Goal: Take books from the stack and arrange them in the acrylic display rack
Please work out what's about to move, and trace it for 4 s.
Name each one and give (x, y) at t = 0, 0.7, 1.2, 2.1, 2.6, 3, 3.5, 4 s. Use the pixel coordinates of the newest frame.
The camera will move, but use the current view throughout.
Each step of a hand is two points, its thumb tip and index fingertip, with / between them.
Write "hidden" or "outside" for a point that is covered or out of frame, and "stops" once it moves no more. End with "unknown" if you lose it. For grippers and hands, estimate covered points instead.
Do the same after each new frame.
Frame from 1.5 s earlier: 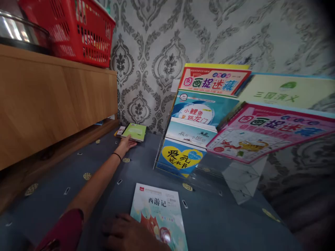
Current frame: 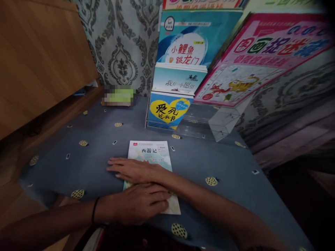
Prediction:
left hand: (160, 210)/(166, 206) (156, 193)/(164, 191) (140, 169)/(145, 168) (131, 154)/(136, 146) (156, 158)/(163, 151) (157, 162)/(170, 157) (153, 195)/(179, 196) (155, 206)/(182, 208)
right hand: (114, 174)/(106, 170) (125, 151)/(119, 147) (131, 162)/(125, 148) (159, 153)/(153, 143) (172, 149)/(164, 139) (171, 149)/(162, 141) (170, 150)/(161, 142) (166, 155)/(160, 144)

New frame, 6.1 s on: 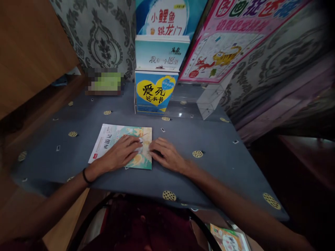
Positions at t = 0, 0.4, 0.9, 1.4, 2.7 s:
left hand: (138, 152)/(143, 148) (138, 154)/(143, 148) (138, 154)/(143, 148) (138, 153)/(142, 148) (137, 156)/(135, 157)
right hand: (148, 153)/(147, 153) (144, 164)/(151, 165) (144, 153)/(151, 156) (146, 134)/(152, 139) (132, 119)/(145, 130)

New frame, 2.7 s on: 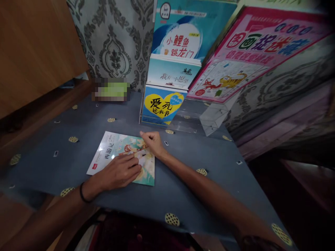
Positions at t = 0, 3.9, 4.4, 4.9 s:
white and teal Journey to the West book: (125, 158) (175, 165) (179, 174) (167, 185)
right hand: (138, 131)/(150, 143) (177, 169)/(173, 170) (178, 175)/(169, 172) (197, 194)/(176, 173)

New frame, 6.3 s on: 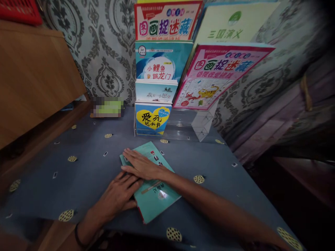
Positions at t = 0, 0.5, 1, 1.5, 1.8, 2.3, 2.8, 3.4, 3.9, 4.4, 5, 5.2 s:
white and teal Journey to the West book: (150, 179) (150, 179) (150, 179) (150, 179) (150, 179) (150, 179) (151, 178) (158, 165) (162, 151) (243, 62) (238, 50) (235, 57)
left hand: (141, 199)/(145, 182) (141, 200)/(145, 181) (140, 198)/(146, 180) (140, 199)/(145, 180) (139, 198)/(145, 181) (138, 197)/(144, 181) (139, 198)/(145, 181) (137, 174)/(141, 165) (143, 130)/(149, 133) unknown
right hand: (120, 169)/(121, 154) (136, 157)/(139, 144) (155, 141)/(146, 149) (170, 161)/(161, 177) (182, 176)/(173, 194) (162, 224)/(152, 193) (162, 223)/(161, 186) (181, 182)/(173, 167) (192, 153)/(177, 150) (334, 54)/(284, 55) (305, 41)/(272, 43) (294, 48)/(265, 47)

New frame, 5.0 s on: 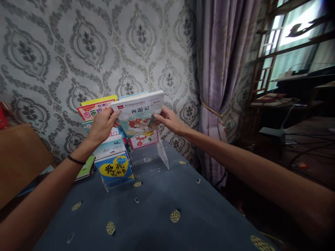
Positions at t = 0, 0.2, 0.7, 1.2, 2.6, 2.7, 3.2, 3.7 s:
white and teal Journey to the West book: (139, 118) (141, 120) (142, 126) (142, 127) (142, 130) (142, 130) (142, 130) hidden
left hand: (121, 111)/(122, 115) (122, 113)/(123, 117) (125, 118)/(125, 122) (125, 120)/(125, 108) (123, 124)/(123, 113) (123, 124)/(122, 113) (110, 126)/(112, 117) (104, 133)/(107, 125)
right hand: (153, 115)/(150, 113) (153, 117)/(150, 114) (153, 121)/(152, 119) (150, 121)/(151, 121) (153, 123)/(153, 123) (153, 123)/(152, 123) (148, 108)/(150, 114) unknown

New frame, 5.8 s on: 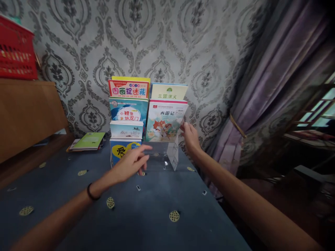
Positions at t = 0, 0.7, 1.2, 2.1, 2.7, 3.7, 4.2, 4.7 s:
thin light green book: (90, 141) (90, 141) (89, 139) (84, 168) (98, 201) (123, 214) stops
left hand: (149, 156)/(154, 149) (90, 156)/(90, 150) (95, 146)/(94, 146) (97, 176)/(96, 175) (90, 183)/(90, 179) (115, 206)/(118, 191) (107, 205)/(112, 191) (107, 205)/(112, 192)
right hand: (184, 121)/(178, 125) (127, 192)/(130, 202) (129, 192)/(132, 203) (130, 192)/(132, 202) (130, 192)/(129, 199) (131, 203)/(124, 193) (109, 221)/(107, 205) (138, 205)/(135, 188)

